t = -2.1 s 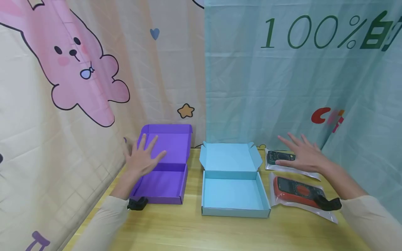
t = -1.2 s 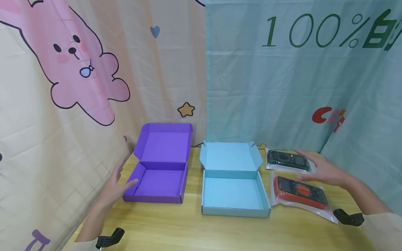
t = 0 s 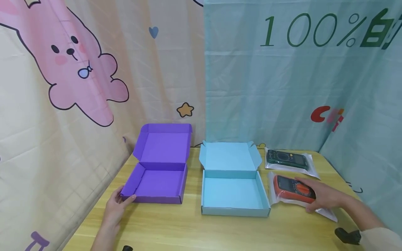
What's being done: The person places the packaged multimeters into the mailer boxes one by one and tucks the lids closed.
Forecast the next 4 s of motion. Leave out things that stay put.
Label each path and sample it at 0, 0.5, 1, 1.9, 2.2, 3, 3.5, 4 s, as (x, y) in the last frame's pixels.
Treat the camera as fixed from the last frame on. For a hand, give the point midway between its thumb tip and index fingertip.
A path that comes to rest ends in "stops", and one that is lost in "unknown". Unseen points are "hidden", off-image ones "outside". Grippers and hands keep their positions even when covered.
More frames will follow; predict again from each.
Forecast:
red multimeter in plastic bag: (300, 192) (298, 188) (297, 178) (274, 160) (262, 156) (236, 153) (220, 155) (205, 158)
right hand: (300, 194) (301, 192) (300, 183) (275, 164) (264, 160) (239, 157) (223, 158) (207, 161)

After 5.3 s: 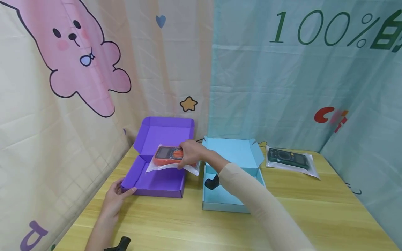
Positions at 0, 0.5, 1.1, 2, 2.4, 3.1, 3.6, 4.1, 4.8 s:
red multimeter in plastic bag: (173, 156) (162, 162) (158, 171) (159, 174) stops
left hand: (126, 184) (126, 184) (127, 185) (126, 184) (125, 182) (127, 148) (132, 142) (137, 143) (135, 146)
right hand: (176, 161) (165, 167) (160, 175) (159, 172) (162, 167) (185, 141) (194, 136) (186, 140) (184, 141)

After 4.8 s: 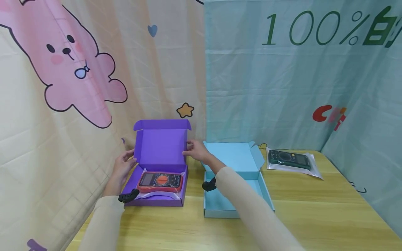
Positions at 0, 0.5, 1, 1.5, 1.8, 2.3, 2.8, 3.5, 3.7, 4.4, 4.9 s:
purple mailer box: (160, 173) (159, 173) (157, 175) (156, 179) (155, 180) (156, 180) (156, 181) (154, 183) stops
left hand: (133, 155) (132, 158) (131, 163) (130, 168) (127, 169) (106, 160) (113, 157) (111, 166) (111, 171) (110, 178) (110, 186)
right hand: (182, 147) (180, 151) (179, 156) (178, 167) (178, 168) (183, 159) (175, 159) (174, 169) (174, 173) (174, 182) (174, 189)

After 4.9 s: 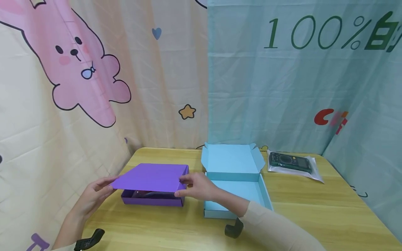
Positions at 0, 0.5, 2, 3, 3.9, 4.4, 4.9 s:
left hand: (112, 183) (114, 192) (117, 199) (118, 204) (119, 203) (116, 189) (132, 191)
right hand: (174, 188) (176, 195) (164, 194) unknown

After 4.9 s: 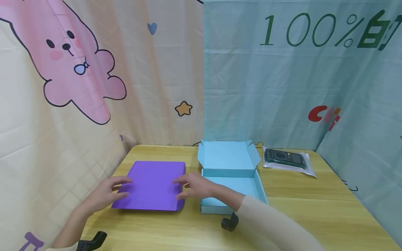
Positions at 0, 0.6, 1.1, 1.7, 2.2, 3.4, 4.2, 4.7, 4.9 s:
right hand: (172, 192) (171, 199) (173, 201) (174, 205) (177, 205) (172, 209) (174, 198) (170, 194) (170, 194)

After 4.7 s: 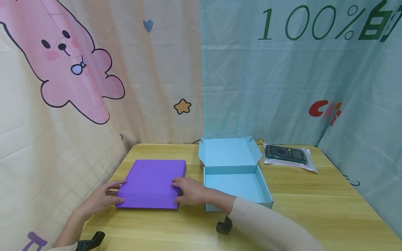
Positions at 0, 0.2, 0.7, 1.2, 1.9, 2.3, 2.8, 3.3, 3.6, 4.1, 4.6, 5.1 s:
purple mailer box: (153, 183) (153, 183) (153, 183) (153, 183) (154, 182) (154, 181) (154, 180) (156, 177) (158, 171) stops
left hand: (122, 191) (123, 192) (123, 193) (124, 195) (125, 193) (125, 193) (126, 193) (127, 188) (131, 181) stops
right hand: (170, 193) (170, 192) (169, 194) (169, 195) (169, 195) (169, 194) (169, 194) (171, 190) (172, 182) (173, 179) (185, 169) (206, 161)

